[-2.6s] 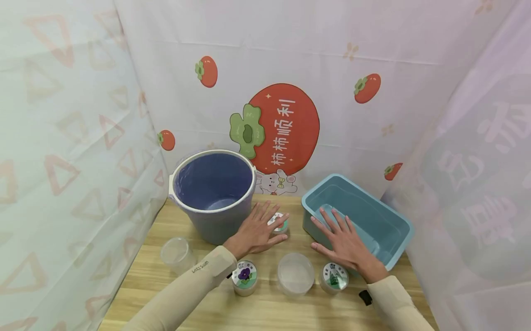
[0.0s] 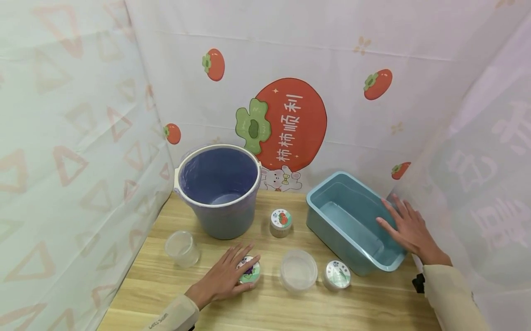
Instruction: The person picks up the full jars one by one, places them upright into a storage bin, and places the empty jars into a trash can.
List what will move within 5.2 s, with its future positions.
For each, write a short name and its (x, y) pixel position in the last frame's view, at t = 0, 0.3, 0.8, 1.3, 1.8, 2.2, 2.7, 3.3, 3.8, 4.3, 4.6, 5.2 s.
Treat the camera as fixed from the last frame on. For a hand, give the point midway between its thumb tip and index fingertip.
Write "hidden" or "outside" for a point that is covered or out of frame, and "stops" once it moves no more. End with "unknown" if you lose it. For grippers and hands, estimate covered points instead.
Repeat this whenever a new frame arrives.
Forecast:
small jar with purple grape label: (248, 273) (248, 273) (250, 273) (248, 271) (255, 266) (269, 249) (292, 226) (320, 200) (333, 192) (350, 187) (354, 185) (356, 190)
left hand: (255, 273) (255, 274) (255, 275) (255, 275) (261, 269) (276, 254) (300, 230) (327, 205) (341, 197) (358, 192) (363, 190) (364, 192)

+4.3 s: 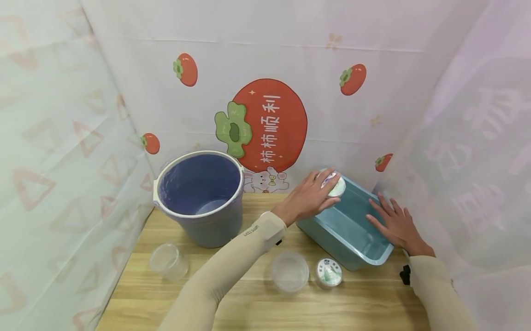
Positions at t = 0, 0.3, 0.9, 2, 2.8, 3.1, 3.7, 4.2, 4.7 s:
small jar with purple grape label: (333, 185) (336, 183) (340, 186) (335, 195) (333, 207) (327, 208) (315, 212) stops
left hand: (341, 189) (346, 186) (348, 189) (343, 197) (342, 199) (342, 197) (323, 196) (299, 202) (282, 210)

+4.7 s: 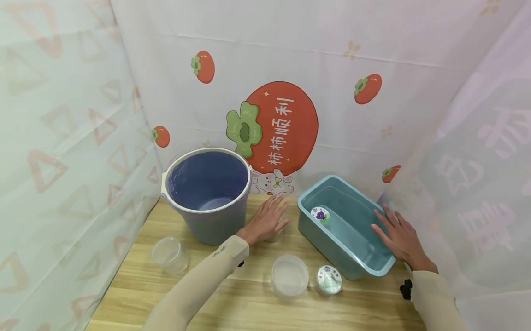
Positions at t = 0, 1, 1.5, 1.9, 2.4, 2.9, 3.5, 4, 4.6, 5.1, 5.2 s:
small jar with orange fruit label: (273, 233) (274, 224) (273, 224) (275, 223) (285, 214) (302, 202) (336, 193) (359, 196) (363, 205) (361, 214) (360, 215)
left hand: (288, 212) (279, 226) (279, 226) (280, 224) (289, 215) (308, 204) (341, 196) (365, 198) (368, 207) (367, 216) (366, 217)

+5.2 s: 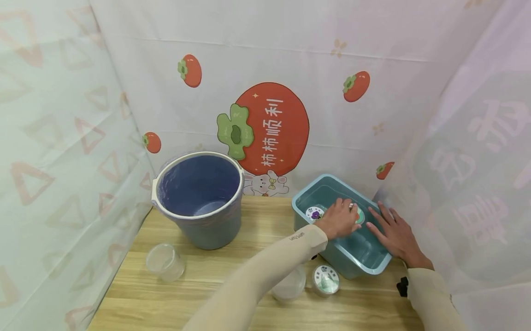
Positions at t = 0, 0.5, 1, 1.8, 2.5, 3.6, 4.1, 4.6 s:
small jar with orange fruit label: (353, 214) (352, 221) (345, 223) (335, 225) stops
left hand: (360, 216) (359, 223) (355, 221) (347, 222) (324, 223) (289, 227) (267, 218) (230, 200)
right hand: (371, 218) (371, 218) (371, 218) (370, 219) (371, 218) (364, 217) (338, 215) (316, 222)

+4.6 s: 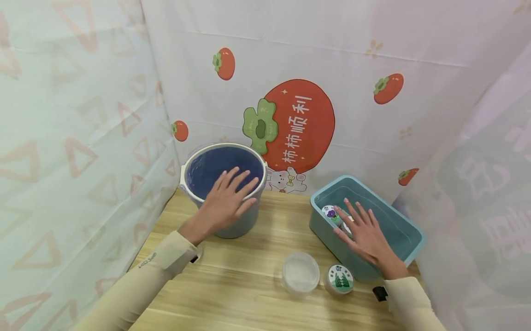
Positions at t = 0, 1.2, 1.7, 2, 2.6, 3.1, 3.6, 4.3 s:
small jar with green plant label: (340, 279) (340, 279) (340, 279) (340, 279) (339, 277) (339, 276) (340, 276) (335, 266)
left hand: (256, 191) (196, 177) stops
right hand: (337, 221) (322, 264) (325, 282) (330, 286) (332, 288) (334, 284) (336, 283) (331, 276)

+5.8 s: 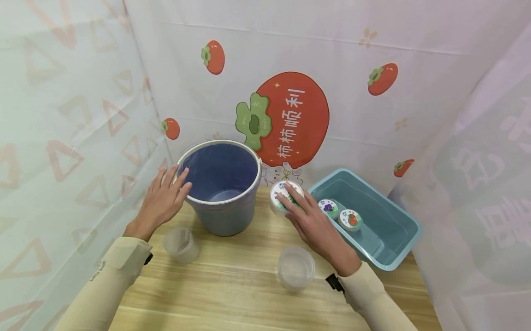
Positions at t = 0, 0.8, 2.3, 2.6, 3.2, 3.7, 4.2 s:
small jar with green plant label: (287, 197) (251, 161) (230, 197) stops
right hand: (282, 208) (248, 169) (228, 171) (234, 177) (258, 201) (270, 225) (280, 248)

